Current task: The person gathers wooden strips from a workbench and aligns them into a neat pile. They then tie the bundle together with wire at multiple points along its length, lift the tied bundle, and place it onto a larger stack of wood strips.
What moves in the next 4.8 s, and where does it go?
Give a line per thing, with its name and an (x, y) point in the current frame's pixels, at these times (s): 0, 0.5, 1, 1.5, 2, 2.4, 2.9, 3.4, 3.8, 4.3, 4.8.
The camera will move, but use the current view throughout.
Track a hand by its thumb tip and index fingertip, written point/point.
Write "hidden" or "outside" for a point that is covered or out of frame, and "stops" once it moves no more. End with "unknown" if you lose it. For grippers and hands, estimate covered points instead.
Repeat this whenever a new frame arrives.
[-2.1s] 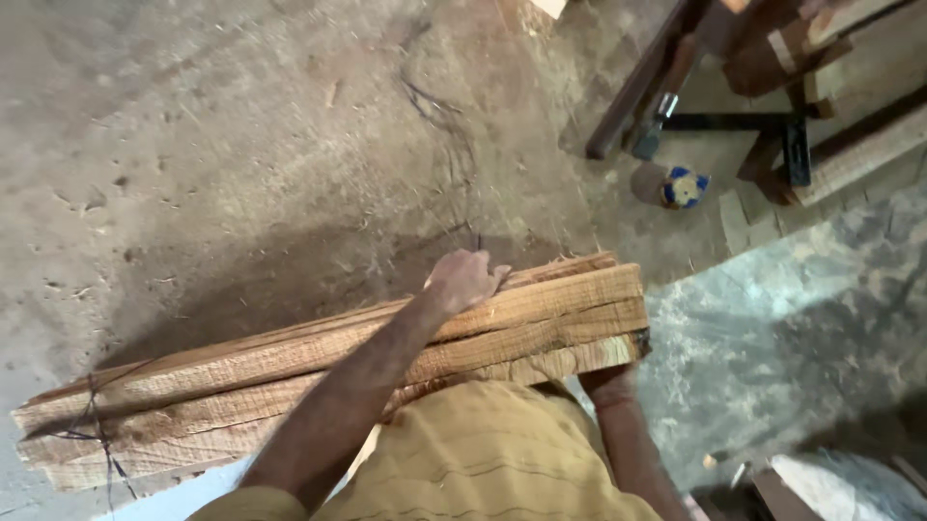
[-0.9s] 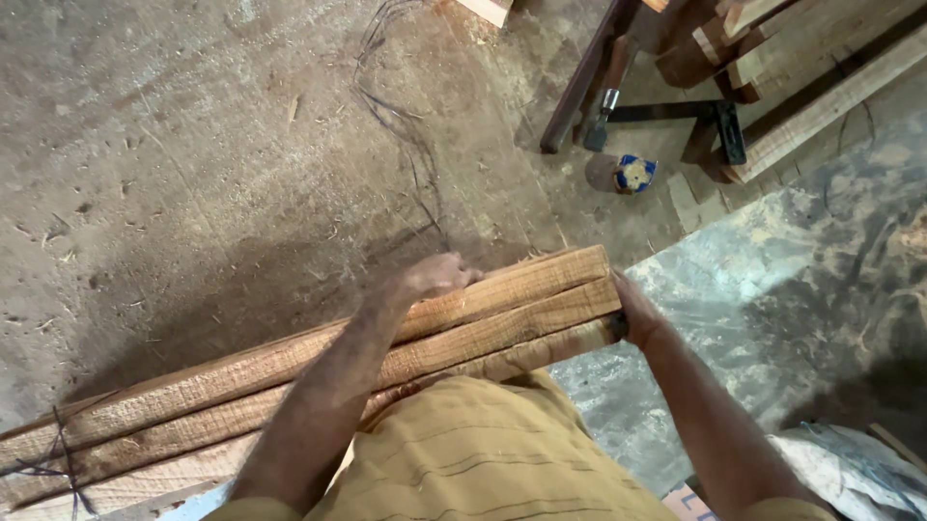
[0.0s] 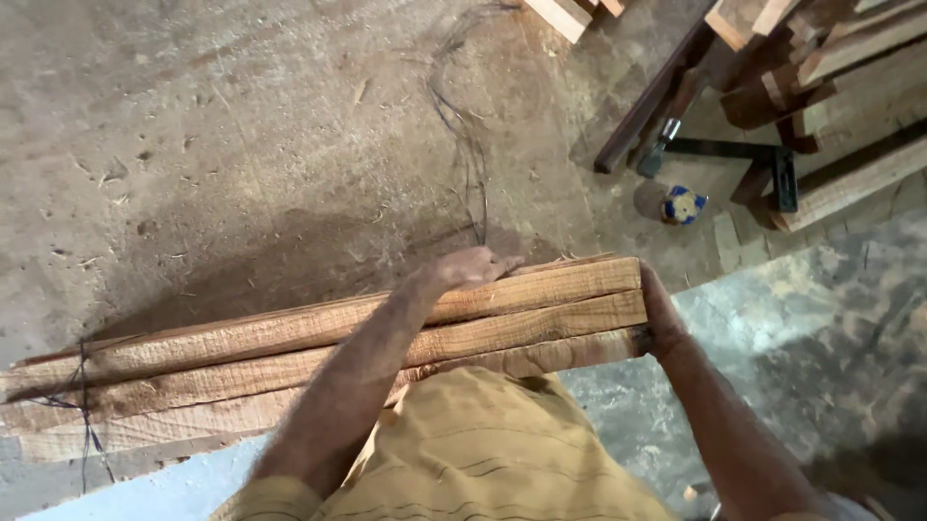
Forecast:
bundle of long wooden strips: (330, 362) (327, 336) (313, 290) (318, 292) (320, 297) (317, 328) (304, 321) stops
dark tie wire: (466, 142) (466, 142) (466, 142) (448, 129) (449, 158) (452, 181) (473, 201) (470, 247) (502, 327) (501, 308) (471, 254)
left hand: (510, 265)/(509, 269) (501, 314)/(495, 269) (502, 313)/(459, 292) (490, 307)/(471, 310) (471, 323)/(472, 328) (478, 350)/(480, 357) (495, 295)/(496, 293) (487, 280)/(486, 283) (510, 345)/(530, 343) (548, 350)/(552, 358) (471, 219)/(486, 215)
right hand: (642, 264)/(603, 270) (630, 219)/(595, 230) (607, 131)/(580, 141) (609, 137)/(580, 153) (610, 145)/(585, 156) (612, 197)/(595, 205) (445, 161)/(423, 156) (458, 206)/(458, 210) (466, 243)/(463, 238) (456, 206)/(461, 216) (486, 237)/(483, 241)

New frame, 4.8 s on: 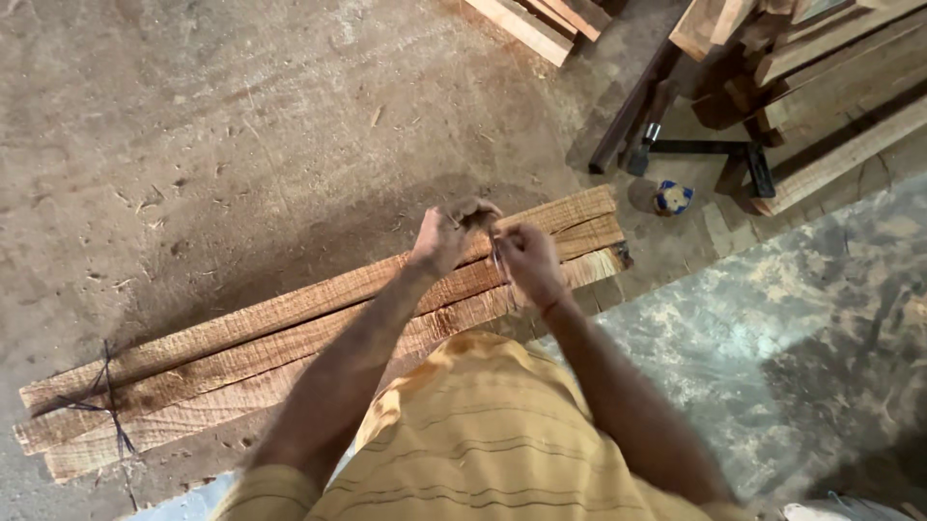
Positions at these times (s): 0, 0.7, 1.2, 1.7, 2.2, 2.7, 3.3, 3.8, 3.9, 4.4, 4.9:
dark tie wire: (492, 239) (501, 232) (485, 247) (489, 253) (504, 261) (503, 266) (493, 259) (497, 256) (497, 257) (494, 259) (486, 251)
left hand: (485, 217)/(499, 211) (507, 216)/(512, 210) (502, 276)/(482, 264) (471, 233)/(481, 245) (480, 239)/(483, 247) (508, 239)/(524, 240) (470, 262)/(484, 253) (474, 261)/(487, 251) (472, 261)/(484, 251) (469, 265)/(486, 254) (462, 243)/(487, 238)
right hand: (498, 238)/(495, 242) (514, 251)/(510, 247) (491, 253)/(484, 260) (496, 269)/(496, 268) (534, 240)/(522, 240) (506, 221)/(504, 230) (515, 254)/(515, 262) (514, 253)/(514, 251) (514, 251)/(506, 257) (521, 262)/(513, 259) (509, 283)/(492, 262)

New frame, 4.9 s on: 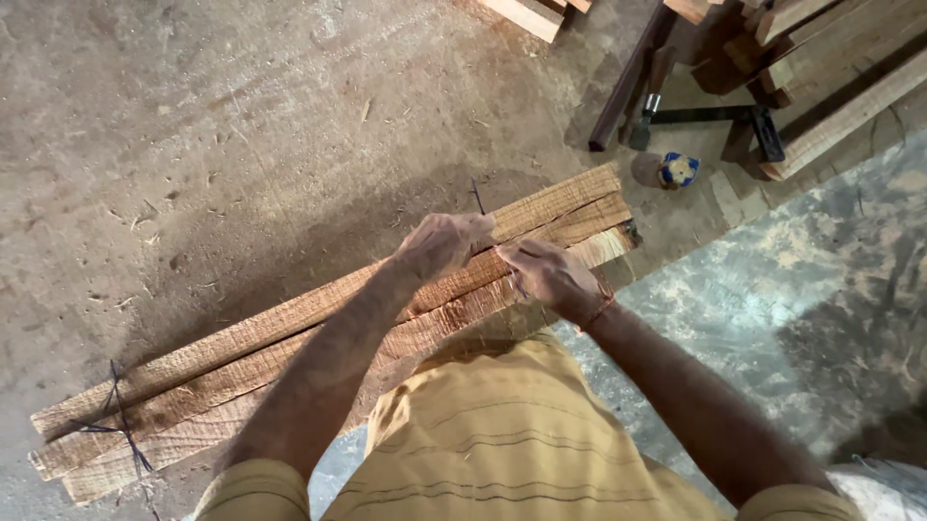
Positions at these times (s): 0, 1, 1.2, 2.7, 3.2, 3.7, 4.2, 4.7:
left hand: (465, 232)/(490, 225) (486, 228)/(487, 237) (489, 236)/(486, 244) (512, 245)/(486, 225) (500, 251)/(485, 233) (494, 251)/(484, 232) (492, 253)/(480, 245) (474, 247)/(468, 242)
right hand: (516, 269)/(497, 249) (510, 268)/(500, 258) (512, 269)/(501, 256) (507, 232)/(502, 229) (510, 237)/(504, 242) (511, 242)/(503, 241) (501, 245)/(486, 243) (493, 249)/(487, 244)

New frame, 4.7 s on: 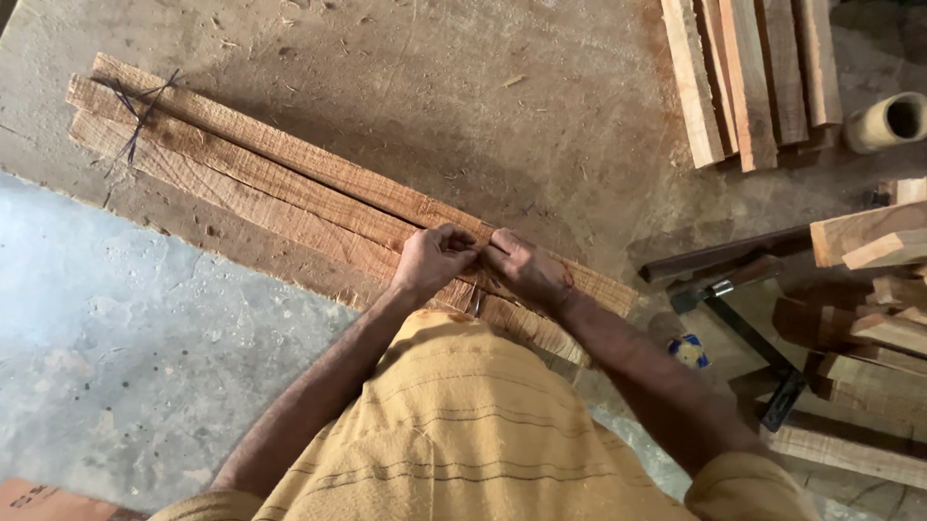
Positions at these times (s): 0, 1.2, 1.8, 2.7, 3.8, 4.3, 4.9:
dark tie wire: (481, 263) (487, 256) (488, 261) (493, 258) (492, 264) (459, 218) (459, 218)
left hand: (474, 251)/(475, 243) (481, 259)/(485, 246) (458, 281)/(471, 274) (481, 269)/(483, 282) (487, 276)/(491, 270) (485, 288)/(471, 274) (437, 260)/(435, 221)
right hand: (485, 267)/(485, 259) (481, 276)/(488, 249) (501, 257)/(505, 253) (525, 232)/(522, 225) (490, 248)/(489, 249) (468, 248)/(472, 202) (458, 255)/(460, 214)

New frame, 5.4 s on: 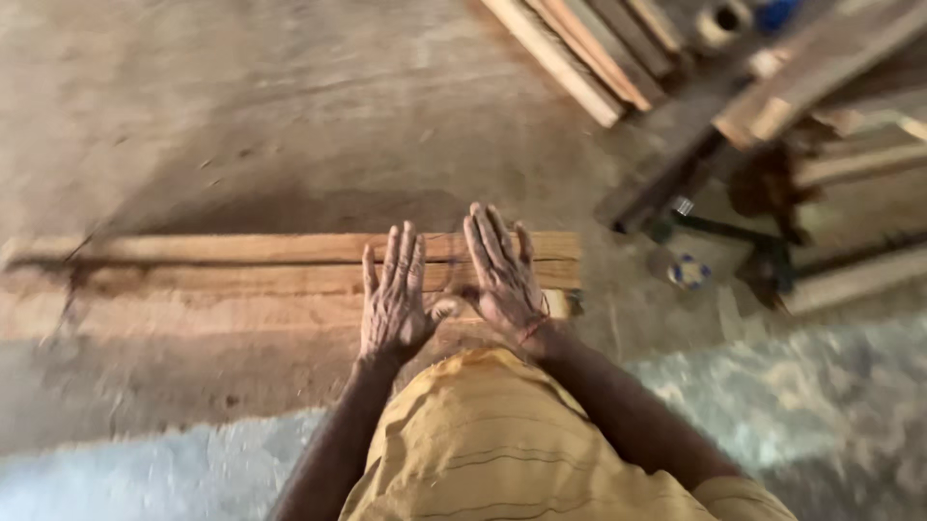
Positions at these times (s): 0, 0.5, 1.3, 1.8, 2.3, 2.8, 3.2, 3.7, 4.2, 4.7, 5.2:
bundle of long wooden strips: (290, 284) (360, 273) stops
black try square: (746, 236) (746, 236) (746, 236) (746, 236) (746, 236) (746, 236) (746, 236) (746, 236) (746, 236) (730, 242) (718, 245)
pale wooden strip: (857, 281) (857, 281) (857, 281) (857, 281) (857, 281) (857, 281) outside outside outside outside outside
dark tie wire: hidden hidden (871, 300) (871, 300) (871, 300) (871, 300) (871, 300) (871, 300) (871, 300) (871, 300) (886, 287)
left hand: (459, 307)/(416, 236) (575, 356)/(576, 267) (856, 465)/(877, 376) (920, 369)/outside outside (885, 284)/(893, 254) (908, 274)/(906, 247) outside (908, 254)/(906, 224) (744, 266)/(739, 242) (916, 289)/(863, 281)
right hand: (447, 294)/(471, 220) (554, 333)/(625, 280) (794, 404)/(853, 359) (897, 384)/outside outside outside outside outside outside stops

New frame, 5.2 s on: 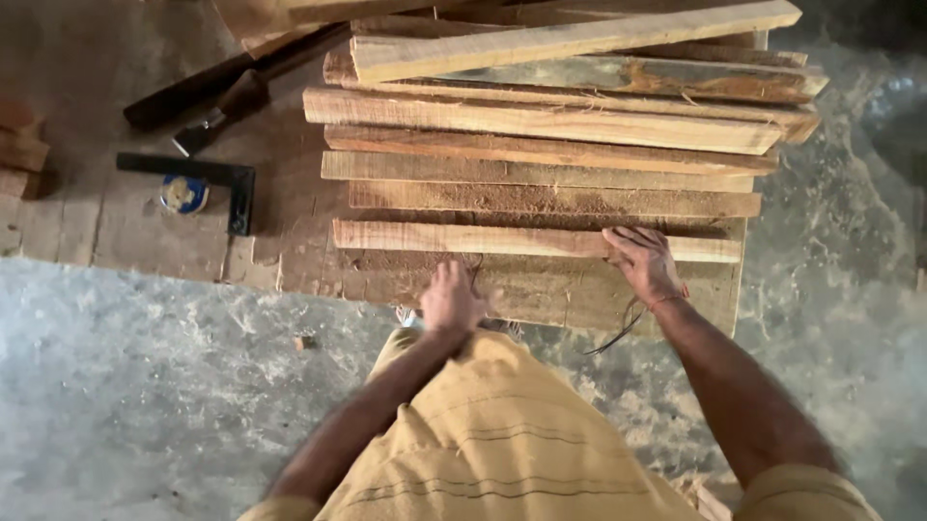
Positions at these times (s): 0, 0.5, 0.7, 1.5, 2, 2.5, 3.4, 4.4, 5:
pale wooden strip: (536, 242) (535, 237) (534, 238) (538, 239) (555, 239) stops
rough brown wooden strip: (568, 201) (568, 201) (568, 201) (568, 201) (568, 201) (528, 202) (527, 222) (538, 228) (538, 228)
tan wooden strip: (536, 174) (536, 174) (536, 174) (536, 174) (536, 174) (536, 174) (536, 174) (536, 174) (541, 198)
dark tie wire: (472, 282) (436, 331) (422, 327) (420, 305) stops
left hand: (494, 291)/(456, 271) (437, 278)/(442, 283) (427, 279)/(428, 280) (389, 253)/(386, 217) (353, 191)/(316, 168) (346, 192)/(304, 172) (357, 190)/(333, 193) (324, 184)/(284, 185) (331, 180)/(325, 157)
right hand: (612, 256)/(603, 227) (611, 248)/(596, 223) (599, 254)/(591, 223) (607, 259)/(593, 229) (699, 197)/(728, 169) (719, 194)/(750, 186) (695, 233)/(736, 208) (703, 226)/(739, 210) (718, 196)/(731, 187)

